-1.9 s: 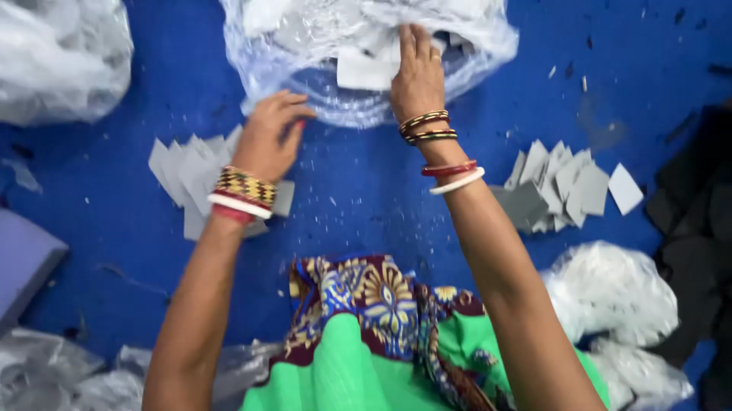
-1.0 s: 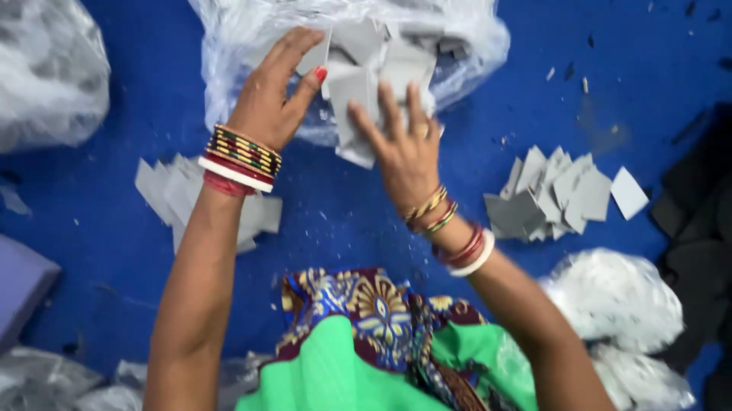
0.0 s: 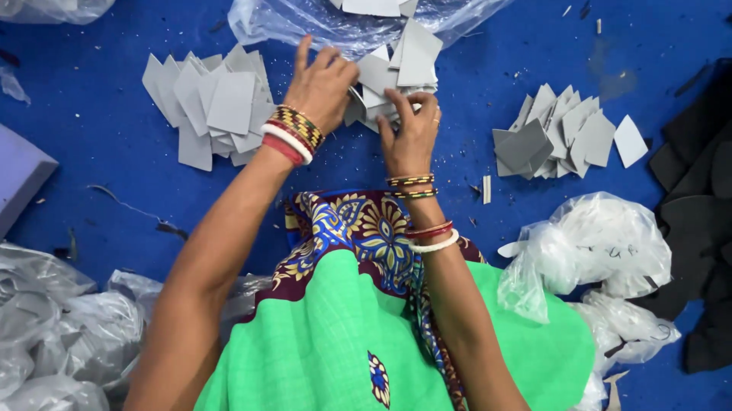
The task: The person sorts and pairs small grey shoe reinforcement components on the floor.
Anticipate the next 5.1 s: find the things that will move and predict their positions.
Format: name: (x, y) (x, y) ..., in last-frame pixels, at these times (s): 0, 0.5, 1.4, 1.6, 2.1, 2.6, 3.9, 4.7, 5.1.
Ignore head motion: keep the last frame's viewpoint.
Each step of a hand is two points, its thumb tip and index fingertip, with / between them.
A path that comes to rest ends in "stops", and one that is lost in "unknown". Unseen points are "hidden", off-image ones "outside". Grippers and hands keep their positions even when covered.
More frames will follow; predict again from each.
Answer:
grey reinforcement piece: hidden (353, 138) (339, 142) (341, 144) (190, 92) (200, 95) stops
grey reinforcement piece: hidden (356, 143) (341, 142) (350, 142) (518, 122) (508, 116) stops
grey reinforcement piece: hidden (350, 112) (350, 112) (350, 112) (350, 112) (337, 123) hidden (175, 97) (175, 97)
grey reinforcement piece: hidden hidden hidden hidden hidden (345, 122) (540, 137) stops
grey reinforcement piece: hidden hidden hidden hidden hidden hidden (408, 58) (376, 131) (365, 127)
left hand: (343, 93)/(358, 71) (340, 138)/(341, 123) (346, 143)/(340, 118) (345, 142)/(329, 125) (189, 100)/(153, 72) (343, 130)/(336, 100) (234, 99)/(228, 71) (375, 158)/(384, 126) (357, 149)/(365, 108)
right hand: (381, 120)/(389, 91) (369, 130)/(375, 111) (348, 143)/(353, 124) (352, 143)/(363, 131) (523, 119)/(540, 116) (342, 146)/(355, 139) (432, 82)/(399, 49) (374, 145)/(389, 108) (369, 144)/(384, 119)

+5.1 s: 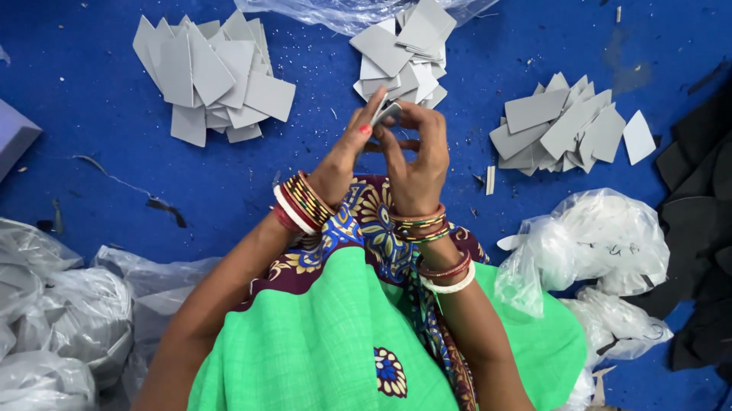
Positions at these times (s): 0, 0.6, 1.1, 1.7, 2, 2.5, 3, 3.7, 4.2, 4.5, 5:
grey reinforcement piece: (379, 110) (185, 68) (181, 64) (181, 64) (181, 64) (181, 64) hidden hidden hidden hidden hidden
grey reinforcement piece: (388, 111) (474, 122) (556, 132) (556, 132) (556, 132) (556, 132) hidden hidden hidden hidden hidden
grey reinforcement piece: (428, 25) (428, 25) (413, 22) (384, 138) (377, 137) (321, 140) (171, 39) (192, 50) (192, 50) (192, 50) hidden
grey reinforcement piece: hidden hidden hidden (393, 137) (386, 135) (403, 129) (558, 99) (556, 115) stops
grey reinforcement piece: hidden hidden hidden (432, 38) (432, 38) (432, 38) (432, 38) (432, 38) (455, 58) (410, 109) (396, 110)
grey reinforcement piece: hidden hidden hidden hidden hidden hidden hidden hidden hidden (362, 108) (336, 103)
left hand: (369, 133)/(379, 90) (189, 85)/(160, 50) (189, 72)/(157, 35) (380, 159)/(398, 134) (366, 152)/(375, 120) (331, 142)/(348, 130) (224, 49)/outside (365, 88)/(374, 56) (369, 110)/(375, 75) (413, 122)/(429, 82) (406, 125)/(415, 81)
right hand: (382, 129)/(401, 103) (566, 107)/(598, 76) (407, 46)/(402, 39) (394, 127)/(391, 96) (375, 138)/(391, 100) (417, 121)/(415, 111) (527, 103)/(551, 84) (460, 81)/(453, 34) (478, 81)/(484, 57) (417, 131)/(419, 96) (397, 129)/(401, 101)

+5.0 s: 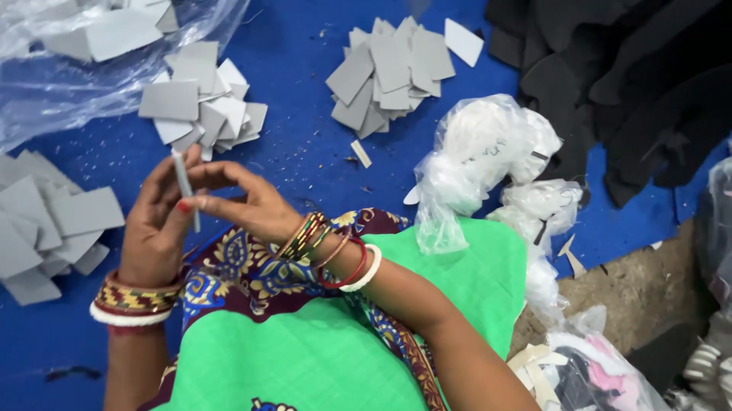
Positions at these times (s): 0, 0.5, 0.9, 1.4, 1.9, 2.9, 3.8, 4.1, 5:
grey reinforcement piece: (184, 188) (49, 207) (27, 241) outside outside hidden hidden hidden hidden
grey reinforcement piece: (189, 188) (338, 89) (343, 82) stops
grey reinforcement piece: (169, 99) (169, 99) (169, 99) (148, 184) (135, 194) outside stops
grey reinforcement piece: hidden hidden hidden (145, 187) (171, 181) (305, 76) stops
grey reinforcement piece: hidden hidden hidden hidden hidden (188, 84) (197, 168) (200, 175) (149, 231)
grey reinforcement piece: hidden hidden hidden hidden hidden hidden (157, 168) (157, 168) (162, 147)
left hand: (193, 199)/(181, 154) (70, 222)/(36, 209) (53, 239)/(2, 226) (126, 209)/(112, 170) (139, 205)/(115, 184) outside (178, 187)/(170, 186) (185, 192)/(166, 181) (148, 230)/(106, 207)
right hand: (201, 201)/(194, 172) (351, 97)/(358, 93) (199, 119)/(203, 99) (159, 184)/(148, 164) (174, 178)/(177, 171) (187, 100)/(200, 93) (209, 167)/(204, 154) (217, 170)/(216, 153) (160, 183)/(118, 149)

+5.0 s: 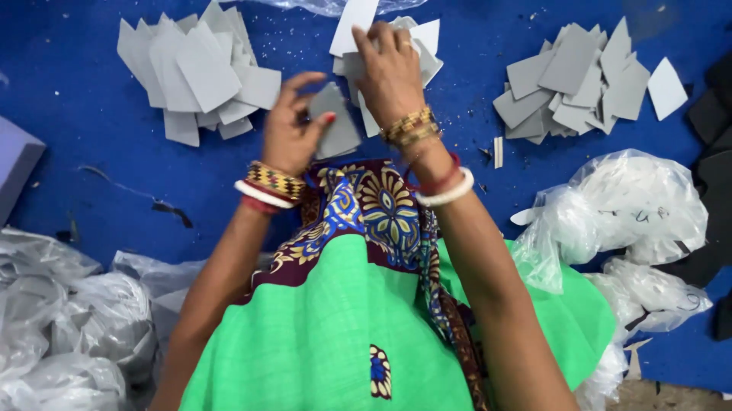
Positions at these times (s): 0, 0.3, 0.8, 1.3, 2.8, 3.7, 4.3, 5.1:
grey reinforcement piece: (334, 120) (224, 76) (184, 76) (167, 79) hidden hidden hidden hidden
grey reinforcement piece: (391, 49) (401, 43) (439, 82) (396, 86) hidden hidden hidden hidden
grey reinforcement piece: (353, 25) (353, 25) (353, 25) (353, 25) (408, 39) (588, 65) (591, 70) hidden
grey reinforcement piece: hidden hidden hidden hidden hidden (405, 55) (396, 70) (360, 57)
grey reinforcement piece: hidden hidden hidden hidden hidden hidden (403, 71) (468, 68)
left hand: (333, 118)/(318, 76) (225, 72)/(196, 39) (173, 66)/(154, 32) (150, 74)/(140, 46) (366, 74)/(354, 34) (404, 74)/(395, 30) (379, 79)/(383, 66) (336, 75)/(337, 74)
right hand: (360, 80)/(355, 29) (419, 49)/(430, 24) (447, 96)/(466, 83) (366, 123)/(374, 102) (438, 31)/(450, 5) (586, 81)/(632, 66) (451, 78)/(429, 53) (484, 71)/(480, 71)

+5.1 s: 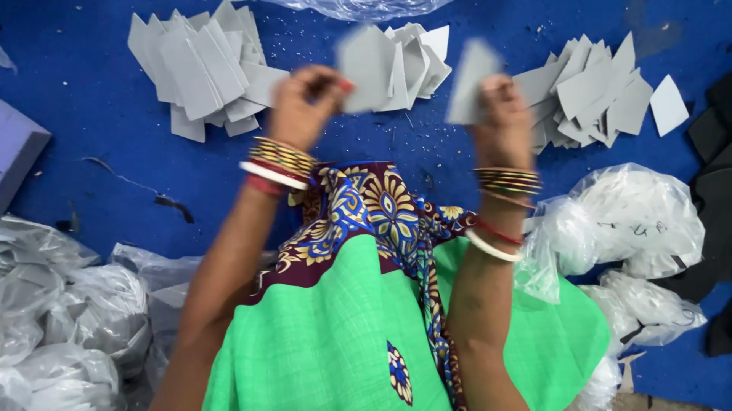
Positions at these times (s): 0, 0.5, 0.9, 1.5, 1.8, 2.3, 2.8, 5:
grey reinforcement piece: (366, 69) (197, 44) (206, 36) stops
grey reinforcement piece: (472, 82) (567, 90) (567, 90) (567, 90) (567, 90) hidden hidden hidden
grey reinforcement piece: hidden (367, 69) (350, 66) (360, 102) (263, 54) (152, 53) stops
grey reinforcement piece: hidden hidden (351, 66) (365, 97) (472, 54) (581, 90) (581, 90) hidden
grey reinforcement piece: hidden hidden hidden (321, 81) (321, 81) (343, 93) (340, 47) hidden
grey reinforcement piece: hidden hidden hidden hidden hidden (410, 60) (425, 73) (503, 173)
left hand: (342, 86)/(344, 85) (230, 73)/(224, 50) (287, 82)/(286, 70) (353, 99)/(355, 79) (252, 54)/(235, 29) (326, 101)/(346, 77) (337, 71)/(339, 59) unknown
right hand: (488, 85)/(483, 84) (398, 82)/(407, 81) (369, 81)/(376, 72) (373, 100)/(380, 94) (484, 77)/(492, 76) (370, 97)/(400, 73) (413, 92)/(415, 82) (531, 182)/(531, 176)

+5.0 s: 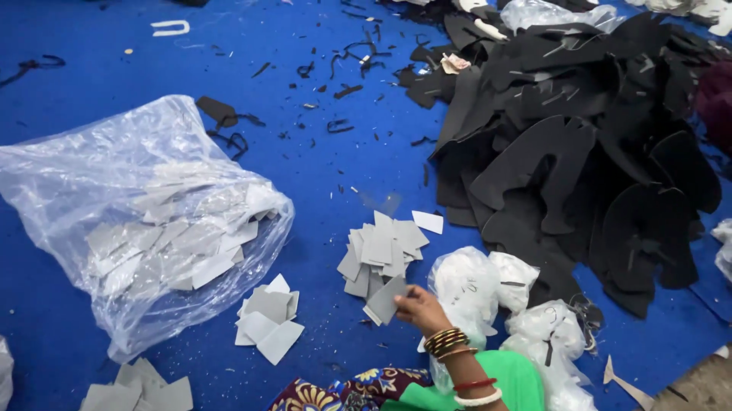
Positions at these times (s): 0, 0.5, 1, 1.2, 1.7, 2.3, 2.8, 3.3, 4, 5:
grey reinforcement piece: (387, 299) (421, 267) (420, 272) (419, 278) (416, 254) (385, 296) stops
right hand: (398, 294)/(398, 288) (427, 277)/(430, 271) (427, 280)/(429, 268) (427, 284)/(429, 274) (422, 265)/(423, 258) outside outside outside outside outside

